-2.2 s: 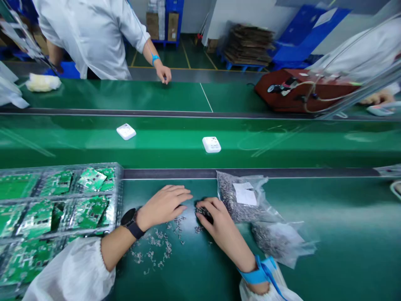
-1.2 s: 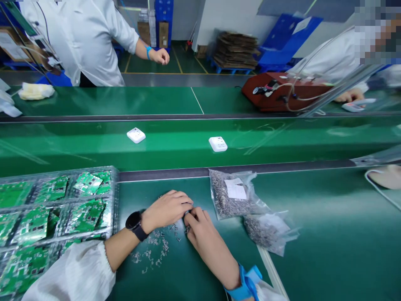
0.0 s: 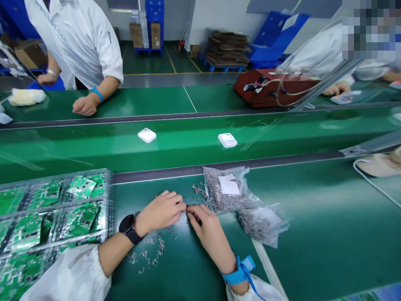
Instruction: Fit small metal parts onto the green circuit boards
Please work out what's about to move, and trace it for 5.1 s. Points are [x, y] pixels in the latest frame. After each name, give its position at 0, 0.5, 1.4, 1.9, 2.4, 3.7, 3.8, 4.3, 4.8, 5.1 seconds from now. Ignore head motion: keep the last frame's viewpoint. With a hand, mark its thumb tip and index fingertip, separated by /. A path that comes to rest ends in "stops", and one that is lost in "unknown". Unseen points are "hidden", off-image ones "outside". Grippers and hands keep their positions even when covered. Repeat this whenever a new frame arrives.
left hand: [181, 211]/[180, 213] [181, 206]/[181, 211] [179, 199]/[183, 195] [181, 195]/[183, 190] [181, 195]/[185, 184] [180, 194]/[179, 194] [180, 194]/[177, 195] [177, 192]/[175, 195] [175, 198]/[175, 199] [185, 217]/[189, 213]
right hand: [192, 212]/[185, 214] [206, 187]/[199, 180] [184, 193]/[179, 190] [182, 193]/[185, 193] [183, 193]/[187, 194] [185, 194]/[188, 195] [185, 194]/[188, 195] [184, 195]/[186, 194] [204, 219]/[201, 214] [191, 229]/[184, 223]

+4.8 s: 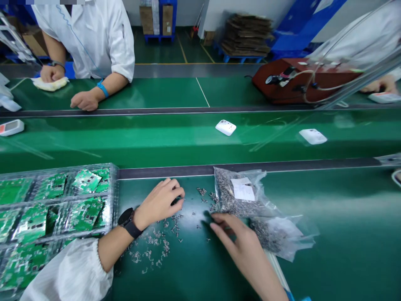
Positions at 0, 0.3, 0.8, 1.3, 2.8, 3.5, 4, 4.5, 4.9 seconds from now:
clump of small metal parts: [207, 196] [207, 196] [209, 203] [198, 198] [202, 202] [220, 193] [208, 191] stops
left hand: [182, 198]/[182, 199] [192, 219]/[196, 215] [188, 224]/[192, 219] [182, 222]/[187, 224] [180, 200]/[188, 200] [194, 201]/[196, 203] [195, 194]/[195, 197] [198, 188]/[199, 191] [190, 195]/[192, 198]
right hand: [213, 224]/[210, 218] [198, 232]/[190, 225] [211, 209]/[208, 190] [202, 201]/[197, 202] [203, 203]/[195, 201] [226, 196]/[217, 183] [210, 210]/[206, 203] [212, 205]/[208, 203] [217, 207]/[213, 203]

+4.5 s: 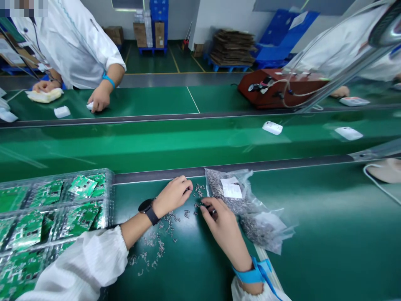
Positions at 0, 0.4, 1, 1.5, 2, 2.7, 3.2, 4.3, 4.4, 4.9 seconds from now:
clump of small metal parts: [200, 192] [200, 192] [200, 192] [200, 192] [200, 192] [197, 200] [202, 211] [189, 192] stops
left hand: [191, 189]/[192, 192] [184, 197]/[186, 199] [193, 215]/[192, 214] [193, 205]/[196, 203] [187, 194]/[198, 195] [174, 191]/[181, 192] [174, 192]/[181, 192] [173, 193]/[179, 195] [174, 195]/[181, 197] [176, 197]/[181, 200]
right hand: [204, 205]/[201, 203] [208, 206]/[205, 203] [209, 213]/[204, 211] [205, 202]/[202, 204] [195, 216]/[192, 203] [197, 201]/[192, 198] [206, 213]/[195, 212] [207, 232]/[203, 225] [204, 234]/[202, 234] [202, 192]/[197, 191]

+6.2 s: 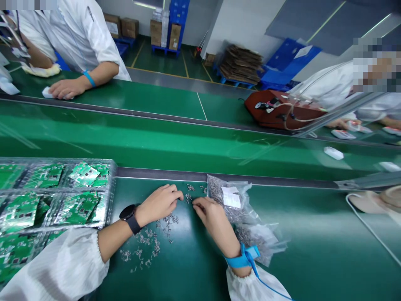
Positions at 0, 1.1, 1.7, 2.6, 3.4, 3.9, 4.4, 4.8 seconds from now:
clump of small metal parts: [189, 196] [189, 196] [193, 198] [199, 195] stops
left hand: [175, 199]/[182, 201] [174, 199]/[182, 201] [171, 193]/[176, 197] [171, 195]/[177, 198] [175, 195]/[183, 192] [180, 193]/[184, 187] [182, 193]/[182, 194] [178, 201]/[181, 203]
right hand: [194, 205]/[190, 207] [192, 184]/[195, 182] [194, 193]/[192, 192] [224, 196]/[221, 191] [191, 209]/[187, 207] [177, 215]/[172, 216] [190, 202]/[185, 200] [189, 203]/[185, 198]

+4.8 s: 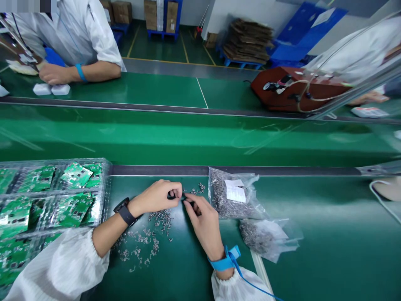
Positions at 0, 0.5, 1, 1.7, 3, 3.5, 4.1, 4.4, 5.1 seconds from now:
clump of small metal parts: [199, 189] [199, 189] [199, 189] [199, 189] [199, 189] [199, 189] [195, 194] [194, 196] [204, 194]
left hand: [176, 199]/[178, 201] [186, 195]/[190, 192] [187, 200]/[174, 204] [188, 200]/[175, 203] [178, 192]/[182, 187] [169, 200]/[181, 205] [174, 195]/[183, 198] [179, 196]/[191, 196] [179, 193]/[188, 195]
right hand: [188, 201]/[183, 195] [208, 195]/[203, 190] [217, 202]/[207, 197] [200, 207]/[198, 193] [210, 207]/[201, 197] [208, 222]/[201, 220] [199, 189]/[194, 186] [187, 199]/[185, 188] [202, 196]/[201, 196]

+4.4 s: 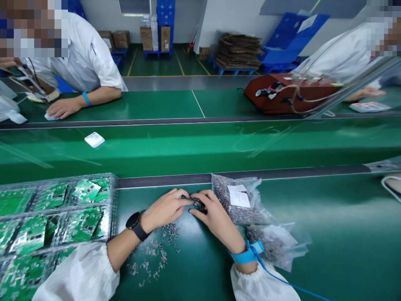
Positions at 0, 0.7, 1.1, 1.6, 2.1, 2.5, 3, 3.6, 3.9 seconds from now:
clump of small metal parts: [199, 205] [207, 201] [209, 201] [202, 203] [196, 205] [195, 204] [208, 208] stops
left hand: [184, 205]/[196, 205] [184, 202]/[192, 204] [182, 208]/[190, 209] [179, 208]/[188, 209] [178, 206]/[186, 207] [176, 205]/[186, 203] [176, 205]/[184, 206] [183, 207]/[190, 213] [177, 213]/[187, 219]
right hand: [192, 208]/[189, 197] [206, 204]/[205, 204] [206, 204]/[205, 203] [222, 204]/[215, 194] [206, 217]/[205, 205] [190, 205]/[186, 191] [208, 210]/[200, 209] [206, 227]/[203, 219] [196, 225]/[192, 225]

